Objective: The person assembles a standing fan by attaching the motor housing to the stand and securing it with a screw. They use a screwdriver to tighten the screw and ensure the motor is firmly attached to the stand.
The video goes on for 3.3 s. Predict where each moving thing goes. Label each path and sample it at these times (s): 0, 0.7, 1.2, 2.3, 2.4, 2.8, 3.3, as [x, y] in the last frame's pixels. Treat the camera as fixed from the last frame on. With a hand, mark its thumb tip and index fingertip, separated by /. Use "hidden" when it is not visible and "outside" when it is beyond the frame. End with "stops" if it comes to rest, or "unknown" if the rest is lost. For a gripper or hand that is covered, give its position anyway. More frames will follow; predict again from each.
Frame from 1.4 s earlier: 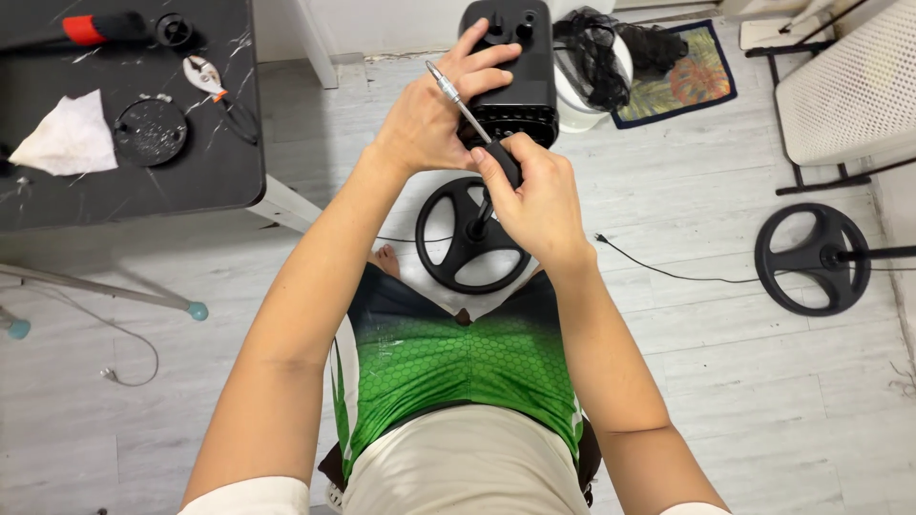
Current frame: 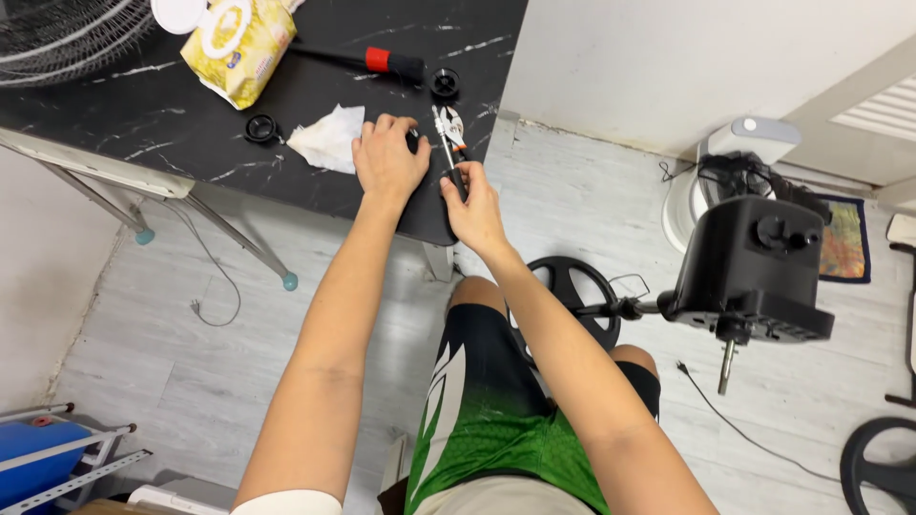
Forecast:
black-handled screwdriver: [451, 162] [448, 159] [539, 213] [715, 351] [723, 341] [744, 400] [809, 457]
small metal screw: hidden hidden [513, 143] [702, 312] [719, 302] [752, 310] [834, 370]
left hand: [423, 141]/[413, 127] [433, 121]/[432, 117] [506, 141]/[518, 143] [712, 302]/[708, 307] [717, 299]/[714, 302] [745, 312]/[742, 305] [774, 346]/[829, 310]
right hand: [445, 180]/[456, 172] [442, 173]/[450, 162] [535, 231]/[534, 217] [702, 330]/[725, 284] [720, 334]/[746, 294] [757, 346]/[772, 327] [830, 393]/[836, 379]

